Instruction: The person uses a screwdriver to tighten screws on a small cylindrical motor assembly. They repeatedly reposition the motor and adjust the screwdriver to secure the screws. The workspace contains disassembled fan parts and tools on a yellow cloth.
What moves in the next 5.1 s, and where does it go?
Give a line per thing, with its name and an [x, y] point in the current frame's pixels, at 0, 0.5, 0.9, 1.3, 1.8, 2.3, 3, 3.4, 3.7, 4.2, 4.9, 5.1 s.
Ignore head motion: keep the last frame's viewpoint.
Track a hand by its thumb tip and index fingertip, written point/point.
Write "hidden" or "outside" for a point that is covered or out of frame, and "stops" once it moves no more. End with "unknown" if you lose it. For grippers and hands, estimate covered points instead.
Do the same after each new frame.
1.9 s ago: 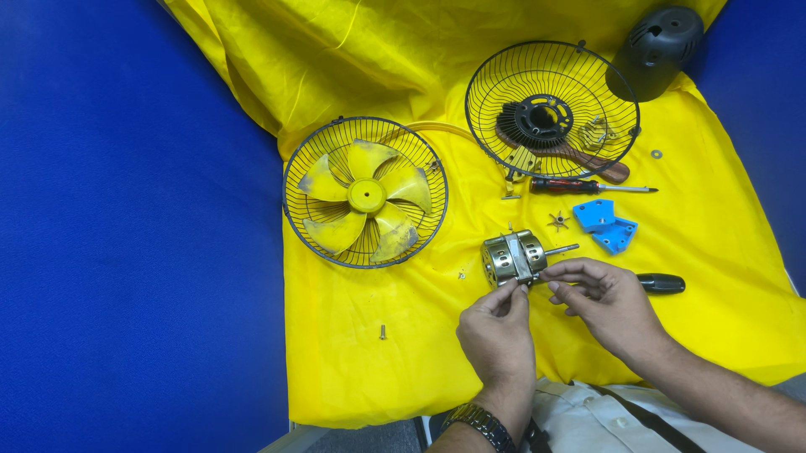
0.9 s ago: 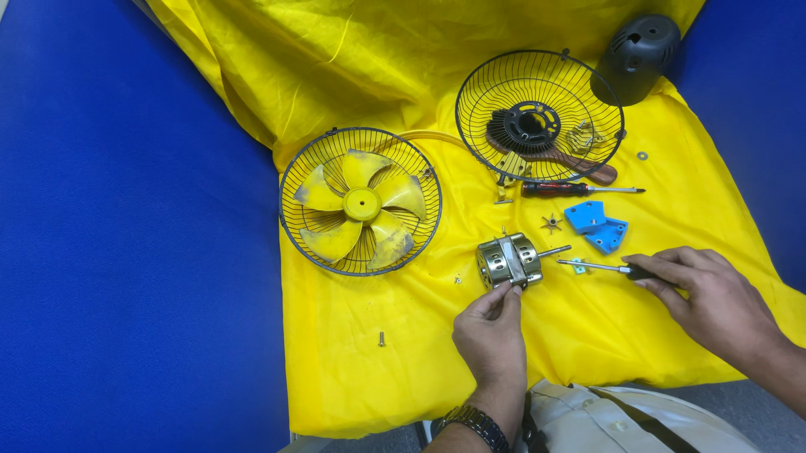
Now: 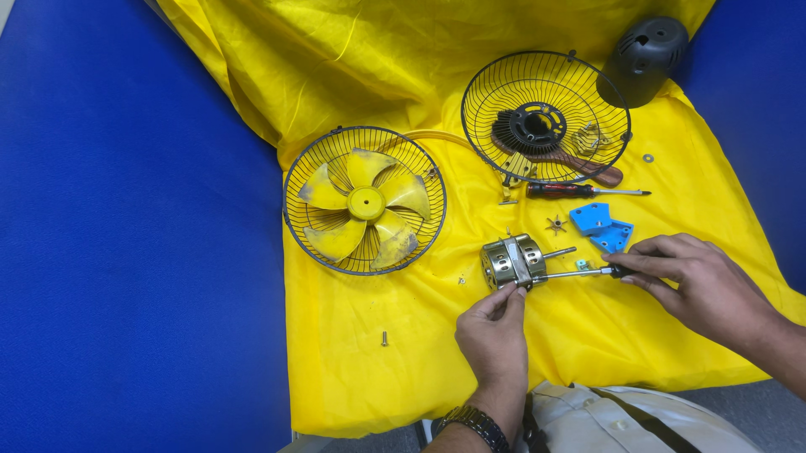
black-handled screwdriver: [612, 269] [617, 271] [618, 262] [616, 259] [610, 252] [611, 258] [606, 257] stops
left hand: [520, 291]/[514, 283] [519, 293]/[514, 286] [520, 293]/[514, 284] [519, 294]/[513, 287] [517, 294]/[511, 287] [519, 293]/[512, 287] [511, 292]/[504, 288] [504, 291]/[498, 285] [505, 293]/[497, 288] [501, 295]/[494, 289] [506, 300]/[503, 286] [506, 299]/[503, 283]
right hand: [629, 290]/[606, 253] [633, 289]/[628, 261] [641, 264]/[630, 250] [667, 246]/[656, 228] [675, 218]/[661, 219] [676, 226]/[664, 225] [688, 230]/[658, 222] [685, 226]/[657, 214] [673, 216]/[648, 217] [675, 220]/[654, 217] [674, 228]/[663, 212] [686, 219]/[659, 214]

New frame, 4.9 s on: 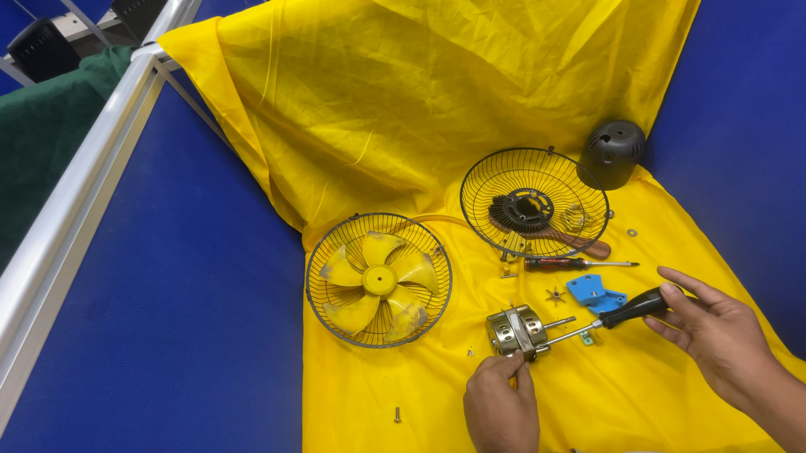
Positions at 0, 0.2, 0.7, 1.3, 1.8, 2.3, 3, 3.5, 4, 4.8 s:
left hand: [523, 365]/[519, 351] [524, 364]/[519, 349] [520, 363]/[515, 349] [518, 365]/[513, 350] [513, 365]/[513, 353] [510, 370]/[514, 360] [511, 372]/[514, 362] [511, 373]/[515, 360] [511, 370]/[514, 362] [511, 380]/[515, 363]

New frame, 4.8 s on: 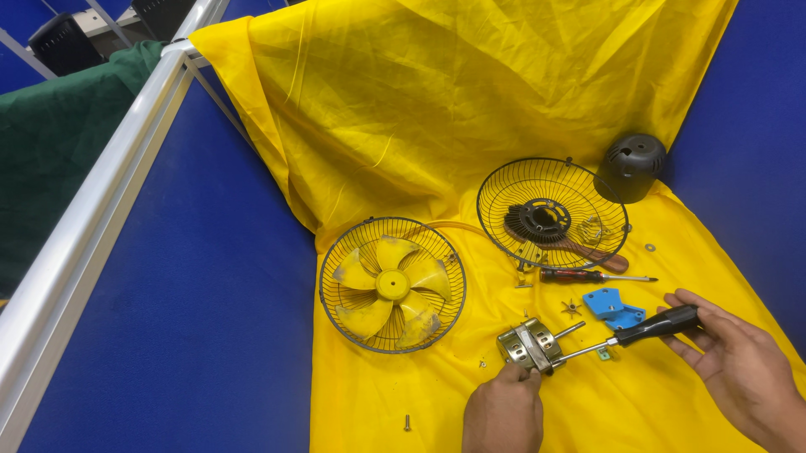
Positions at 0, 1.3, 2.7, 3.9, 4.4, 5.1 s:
right hand: [710, 306]/[679, 298] [702, 308]/[675, 298] [690, 320]/[675, 302] [695, 316]/[678, 297] stops

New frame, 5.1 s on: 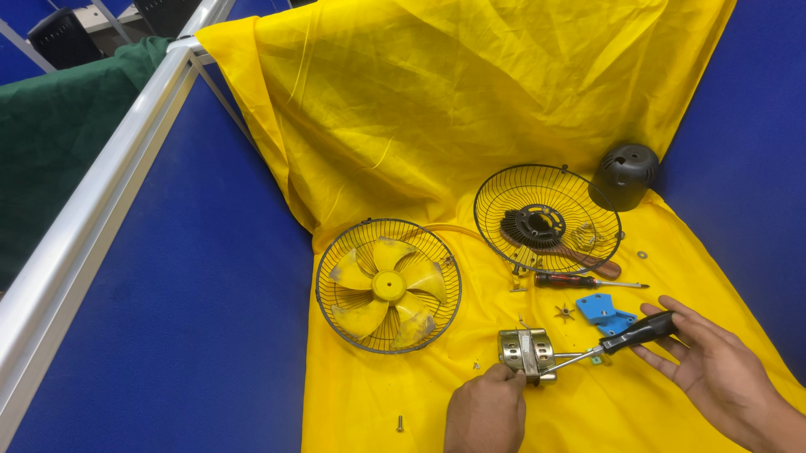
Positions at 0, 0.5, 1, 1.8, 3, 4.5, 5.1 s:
black-handled screwdriver: [612, 344] [611, 343] [612, 348] [612, 349] [610, 350] [611, 359] [612, 361]
left hand: [515, 394]/[519, 386] [516, 390]/[519, 383] [515, 391]/[518, 386] [514, 396]/[516, 393] [514, 397]/[516, 394] [516, 392]/[509, 396] [516, 394]/[507, 397]
right hand: [685, 317]/[661, 303] [680, 316]/[655, 303] [679, 325]/[660, 313] [680, 319]/[662, 306] [677, 325]/[658, 312] [686, 331]/[655, 337] [678, 327]/[653, 334]

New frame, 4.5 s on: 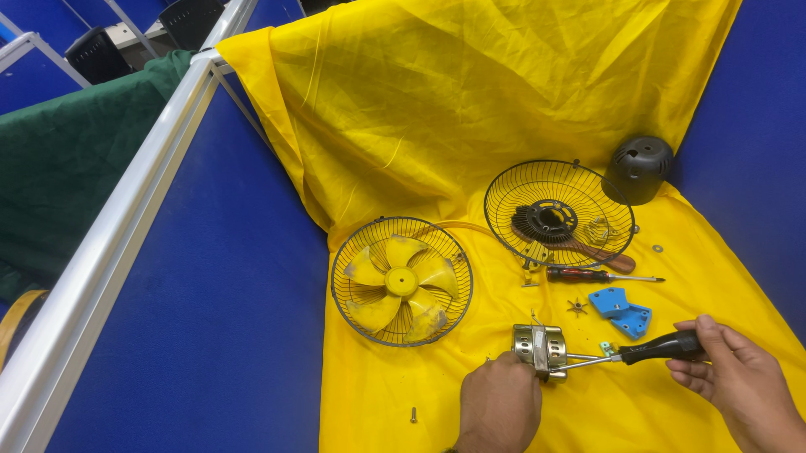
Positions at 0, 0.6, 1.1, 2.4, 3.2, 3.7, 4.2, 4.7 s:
black-handled screwdriver: [630, 354] [631, 356] [634, 350] [632, 364] [653, 355] [666, 357] [663, 362] [656, 358]
cylindrical metal fan motor: [539, 350] [538, 349] [539, 347] [539, 353] [547, 354] [550, 341] stops
left hand: [529, 385]/[522, 389] [529, 387]/[520, 390] [529, 385]/[521, 388] [529, 380]/[525, 379] [536, 386]/[524, 357] [553, 371]/[539, 320] [546, 365]/[540, 324] [545, 364]/[539, 325]
right hand: [708, 325]/[677, 331] [700, 321]/[674, 329] [696, 326]/[685, 326] [680, 327]/[669, 330] [715, 332]/[708, 334] [735, 337]/[733, 342] [729, 338]/[726, 341] [719, 337]/[711, 341]

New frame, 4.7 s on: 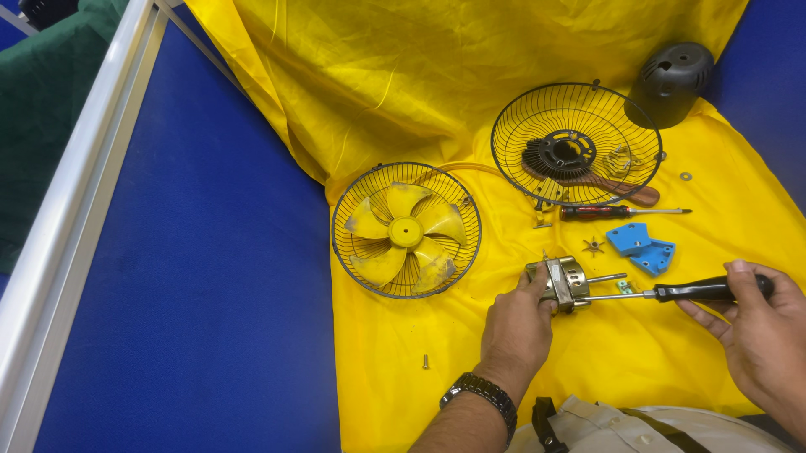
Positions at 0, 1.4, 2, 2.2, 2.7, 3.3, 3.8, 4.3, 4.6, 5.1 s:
left hand: [551, 306]/[544, 267] [546, 309]/[543, 268] [545, 310]/[540, 268] [545, 310]/[540, 269] [544, 312]/[539, 269] [544, 312]/[540, 269] [544, 311]/[541, 268] [541, 310]/[537, 268] [542, 312]/[538, 268] [528, 321]/[532, 268]
right hand: [739, 266]/[730, 270] [743, 271]/[730, 258] [743, 276]/[722, 271] [741, 282]/[723, 268] [745, 284]/[727, 265] [744, 274]/[726, 264] [734, 287]/[722, 275] [741, 277]/[720, 267] [739, 268]/[710, 275] [736, 269]/[723, 289]

